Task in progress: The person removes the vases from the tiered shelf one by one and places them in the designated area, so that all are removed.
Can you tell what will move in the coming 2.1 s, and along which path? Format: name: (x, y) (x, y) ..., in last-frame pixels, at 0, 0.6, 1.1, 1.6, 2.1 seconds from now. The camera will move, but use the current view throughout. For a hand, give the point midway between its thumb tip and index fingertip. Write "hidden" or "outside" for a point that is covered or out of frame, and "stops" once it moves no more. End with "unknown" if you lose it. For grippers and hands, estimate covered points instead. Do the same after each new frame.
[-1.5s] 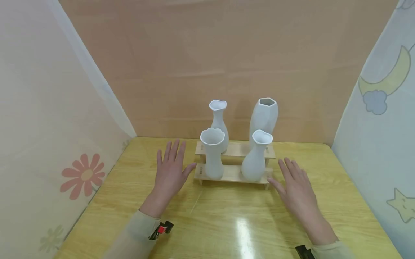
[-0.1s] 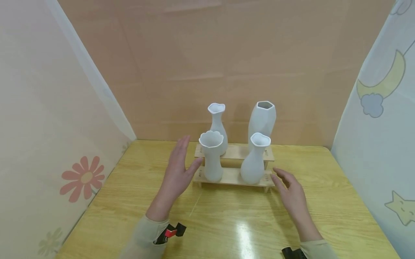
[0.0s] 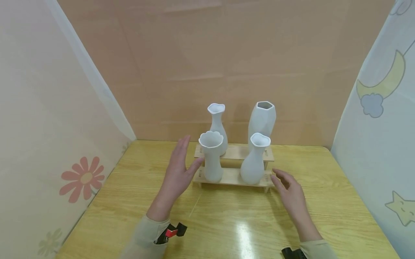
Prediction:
left hand: (199, 147) (206, 141) (211, 142) (214, 143) (215, 144)

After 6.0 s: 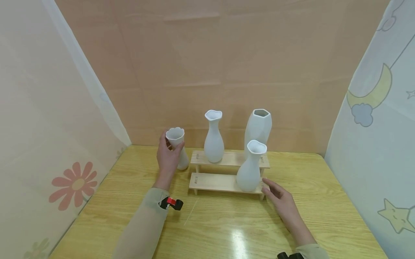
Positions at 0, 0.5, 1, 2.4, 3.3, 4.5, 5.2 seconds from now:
left hand: (178, 137) (178, 137) (177, 136) (196, 141) (238, 147) (260, 157) (259, 159)

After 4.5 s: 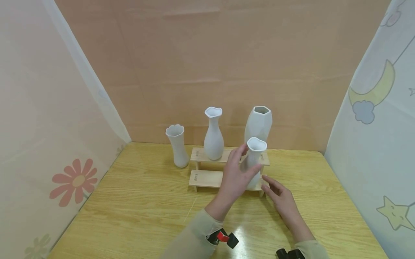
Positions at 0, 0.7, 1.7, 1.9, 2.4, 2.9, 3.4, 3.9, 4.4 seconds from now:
white bulbous vase with wavy rim: (250, 165) (250, 165) (250, 165) (251, 165) (246, 163) (234, 162) (216, 163) (196, 164) (181, 161)
left hand: (260, 155) (259, 157) (259, 158) (259, 158) (254, 158) (239, 157) (222, 159) (200, 157) (182, 155)

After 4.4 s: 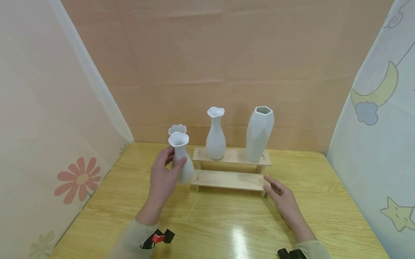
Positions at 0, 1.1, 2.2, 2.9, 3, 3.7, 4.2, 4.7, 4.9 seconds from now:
white bulbous vase with wavy rim: (183, 160) (160, 151) (158, 148) stops
left hand: (184, 154) (159, 143) (156, 140) (158, 140) (158, 140) (150, 137) (155, 136) (179, 138) (188, 138)

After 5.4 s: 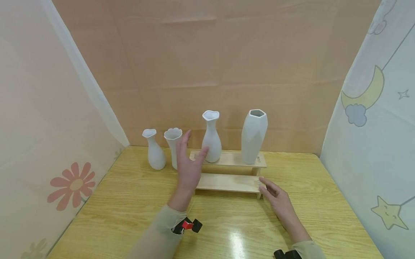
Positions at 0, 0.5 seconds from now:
left hand: (202, 139) (210, 132)

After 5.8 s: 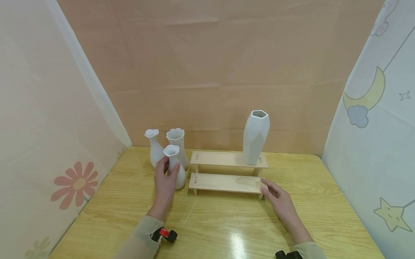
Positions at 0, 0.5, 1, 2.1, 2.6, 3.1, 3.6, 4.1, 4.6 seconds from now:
left hand: (176, 161) (176, 161) (175, 162) (168, 156) (167, 150) (191, 140) (228, 132) (250, 128) (259, 124)

